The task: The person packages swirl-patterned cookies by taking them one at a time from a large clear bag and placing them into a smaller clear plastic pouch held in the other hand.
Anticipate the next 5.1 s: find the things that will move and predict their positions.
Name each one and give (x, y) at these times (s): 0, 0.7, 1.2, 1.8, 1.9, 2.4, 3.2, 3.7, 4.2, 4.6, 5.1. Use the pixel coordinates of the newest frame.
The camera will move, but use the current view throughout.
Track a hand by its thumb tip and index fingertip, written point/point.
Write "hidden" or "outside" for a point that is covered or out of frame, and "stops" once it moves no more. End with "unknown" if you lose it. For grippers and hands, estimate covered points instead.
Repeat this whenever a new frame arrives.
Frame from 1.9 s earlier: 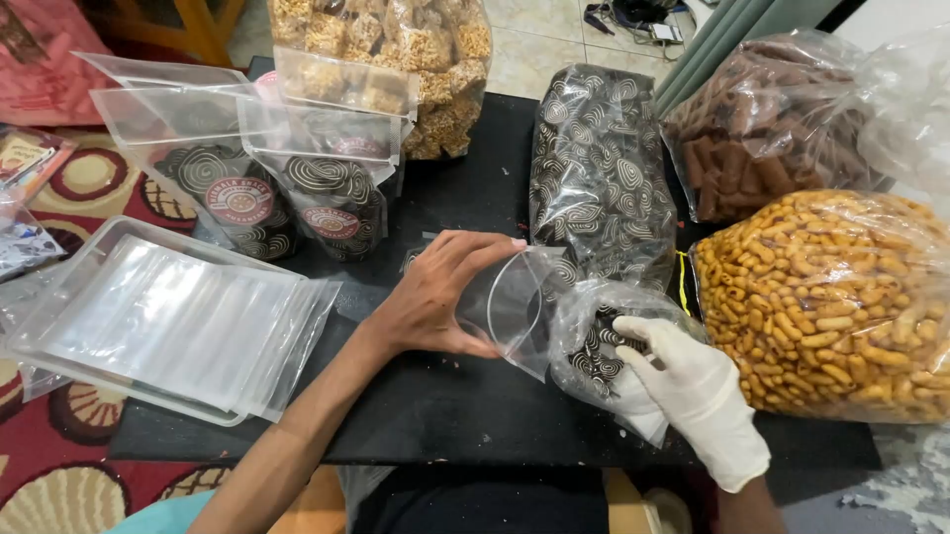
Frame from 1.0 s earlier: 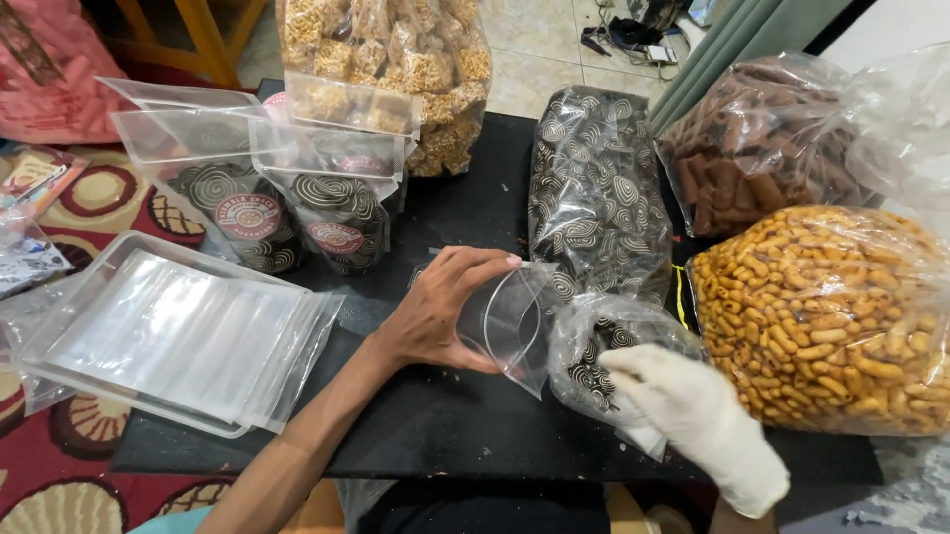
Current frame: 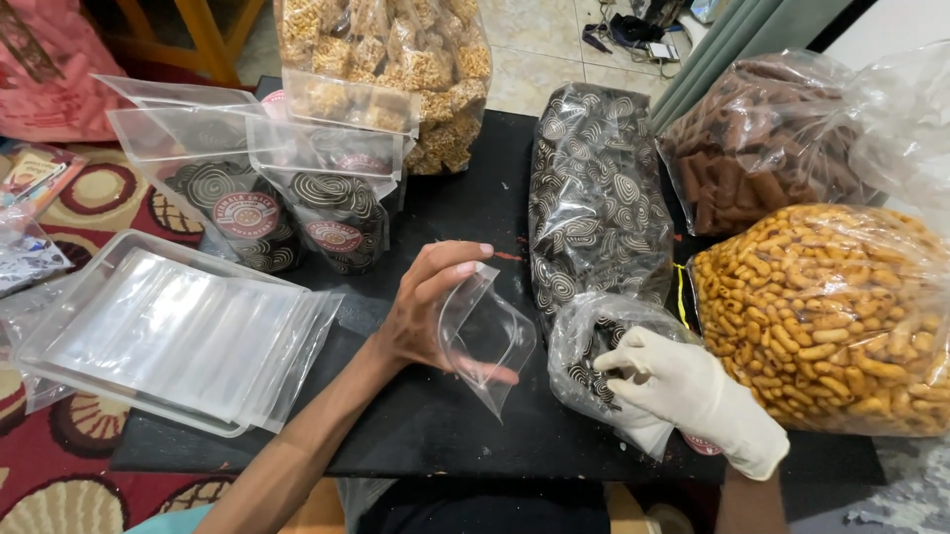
small clear zip pouch: (484, 332) (506, 326) (504, 313) (488, 270) (495, 269) (499, 266) (501, 275) (500, 278) (508, 272) (498, 293) (500, 284)
dark swirl cookie: hidden hidden hidden (629, 313) (644, 280) (564, 297) (472, 315) (471, 316) (471, 315) hidden hidden
left hand: (514, 384)/(472, 271) (522, 377)/(513, 281) (512, 375)/(502, 261) (509, 345)/(500, 230) (513, 349)/(508, 233) (508, 349)/(509, 242) (499, 370)/(501, 245) (488, 373)/(508, 257) (490, 371)/(499, 258) (485, 374)/(502, 257) (529, 346)/(515, 199)
right hand: (613, 381)/(602, 369) (560, 381)/(578, 356) (584, 375)/(568, 368) (637, 348)/(648, 277) (638, 290)/(681, 243) (558, 253)/(561, 214) (585, 361)/(586, 328) (604, 364)/(590, 340) (650, 300)/(646, 269) (558, 262)/(523, 242) (529, 276)/(522, 265)

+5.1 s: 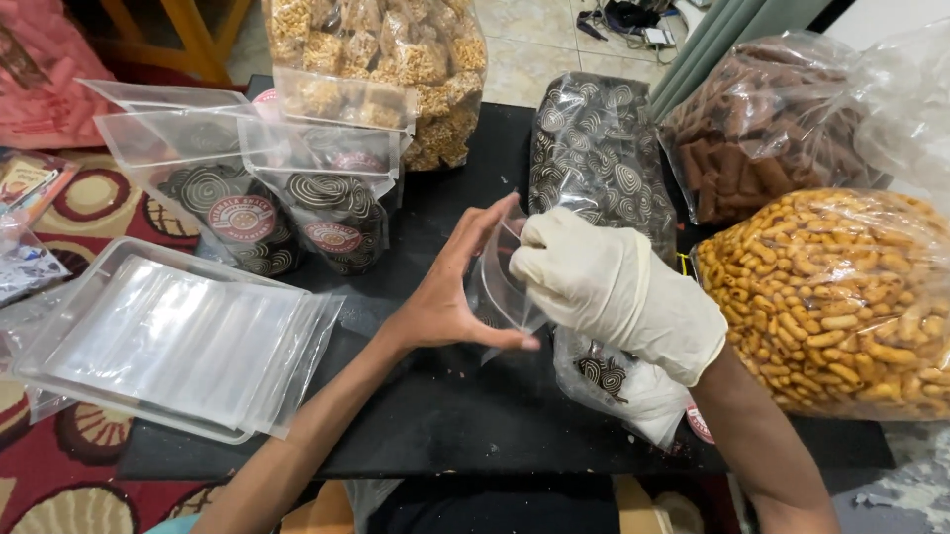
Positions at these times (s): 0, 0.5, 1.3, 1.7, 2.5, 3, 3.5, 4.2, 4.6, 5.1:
small clear zip pouch: (502, 282) (487, 268) (490, 273) (491, 271) (493, 273) (495, 272) (496, 278) stops
dark swirl cookie: hidden hidden hidden hidden hidden hidden hidden (609, 340) (524, 233) hidden
left hand: (534, 345)/(514, 195) (515, 312)/(504, 214) (513, 327)/(499, 233) (514, 328)/(499, 232) (509, 332)/(498, 238) (512, 331)/(499, 235) (509, 339)/(498, 238) (493, 354)/(491, 251) stops
right hand: (531, 273)/(523, 262) (638, 345)/(621, 330) (611, 368)/(608, 366) (629, 299)/(624, 275) (627, 390)/(605, 368) (584, 362)/(594, 337) (630, 358)/(613, 358) (623, 361)/(616, 340) (547, 248)/(566, 245) (627, 368)/(608, 346)

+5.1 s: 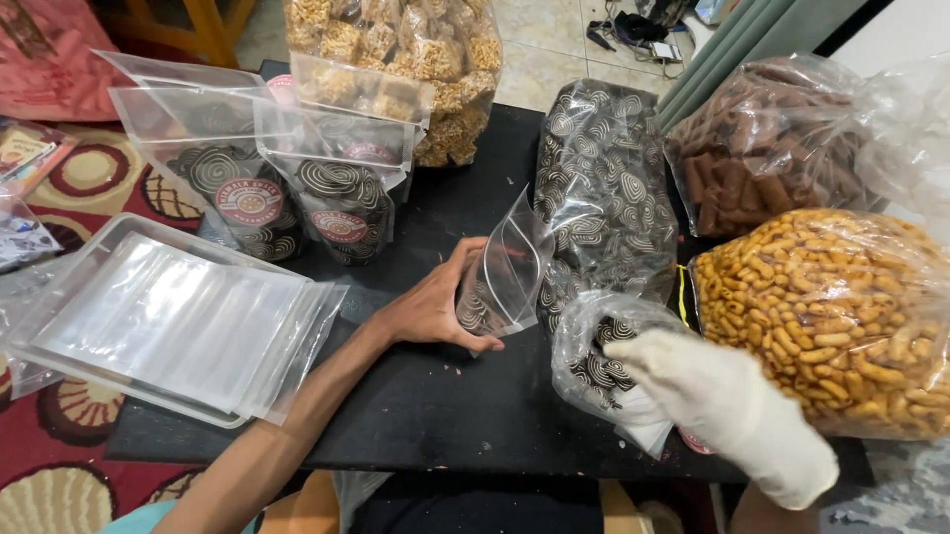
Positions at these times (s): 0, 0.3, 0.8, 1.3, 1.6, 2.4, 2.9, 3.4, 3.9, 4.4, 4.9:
small clear zip pouch: (499, 279) (503, 281) (528, 283) (527, 276) (517, 273) (523, 278) stops
dark swirl cookie: hidden hidden hidden hidden hidden hidden hidden (642, 290) (541, 249) hidden hidden
left hand: (498, 352)/(499, 249) (501, 356)/(504, 251) (510, 365)/(498, 212) (551, 346)/(537, 211) (544, 341)/(531, 216) (548, 341)/(534, 214) (545, 343)/(534, 219) (541, 346)/(529, 222) stops
right hand: (628, 373)/(610, 350) (594, 395)/(579, 354) (603, 384)/(596, 372) (629, 368)/(604, 340) (641, 361)/(617, 337) (642, 308)/(640, 288) (590, 371)/(600, 369) (652, 311)/(651, 277) (558, 261)/(563, 240) (562, 237)/(558, 223) (634, 305)/(623, 282)

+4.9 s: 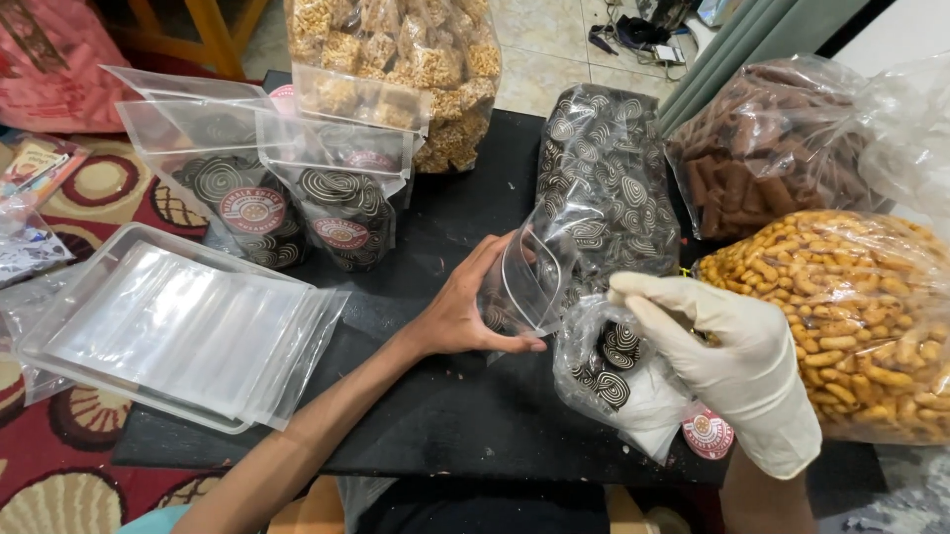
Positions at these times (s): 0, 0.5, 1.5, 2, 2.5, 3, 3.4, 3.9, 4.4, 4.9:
right hand: (632, 309)/(622, 285) (615, 373)/(596, 329) (640, 290)/(616, 282) (642, 352)/(617, 337) (624, 381)/(601, 355) (577, 272)/(576, 275) (646, 316)/(609, 304) (580, 380)/(574, 330) (600, 379)/(581, 369) (640, 312)/(632, 290)

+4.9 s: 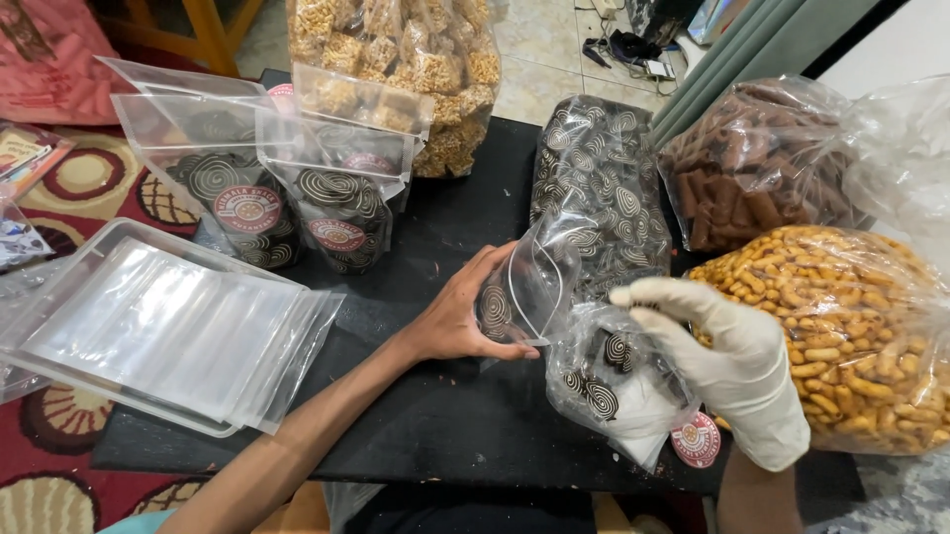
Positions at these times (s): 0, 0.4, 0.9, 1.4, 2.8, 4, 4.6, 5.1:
left hand: (531, 358)/(524, 243) (527, 360)/(522, 244) (529, 359)/(523, 244) (527, 361)/(522, 246) (527, 362)/(521, 246) (529, 363)/(524, 248) (519, 369)/(518, 252) (514, 370)/(513, 254)
right hand: (636, 321)/(628, 299) (585, 281)/(579, 242) (592, 410)/(573, 370) (597, 410)/(578, 379) (627, 370)/(616, 339) (601, 282)/(590, 261) (589, 399)/(578, 363) (579, 392)/(580, 379)

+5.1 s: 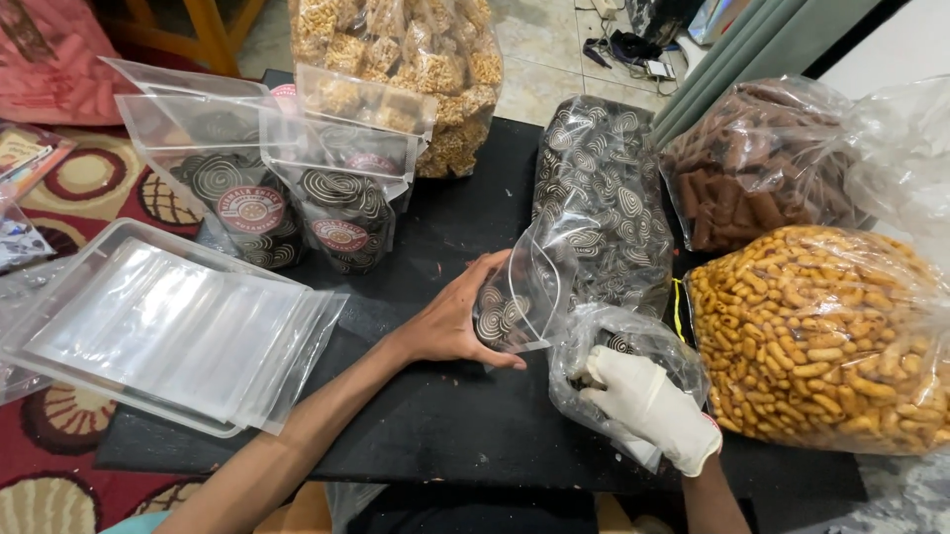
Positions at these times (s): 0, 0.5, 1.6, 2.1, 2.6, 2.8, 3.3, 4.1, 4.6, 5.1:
open crumpled clear bag of swirl cookies: (616, 377) (616, 377) (616, 377) (616, 377) (616, 377) (616, 377) (616, 377) (616, 377) (616, 377) (640, 374)
dark swirl cookie: hidden hidden hidden hidden hidden hidden (624, 371) (555, 264) hidden hidden
left hand: (519, 369)/(517, 253) (517, 369)/(515, 253) (515, 371)/(516, 254) (517, 375)/(517, 257) (516, 372)/(515, 257) (516, 372)/(516, 256) (515, 373)/(515, 257) (518, 374)/(518, 258) (525, 394)/(474, 264) (611, 370)/(607, 358)
right hand: (582, 391)/(583, 378) (616, 409)/(593, 392) (629, 350)/(618, 330) (574, 385)/(566, 352) (580, 375)/(573, 351) (596, 379)/(585, 357) (622, 383)/(613, 356) (595, 287)/(578, 254) (695, 395)/(701, 369) (699, 372)/(687, 353)

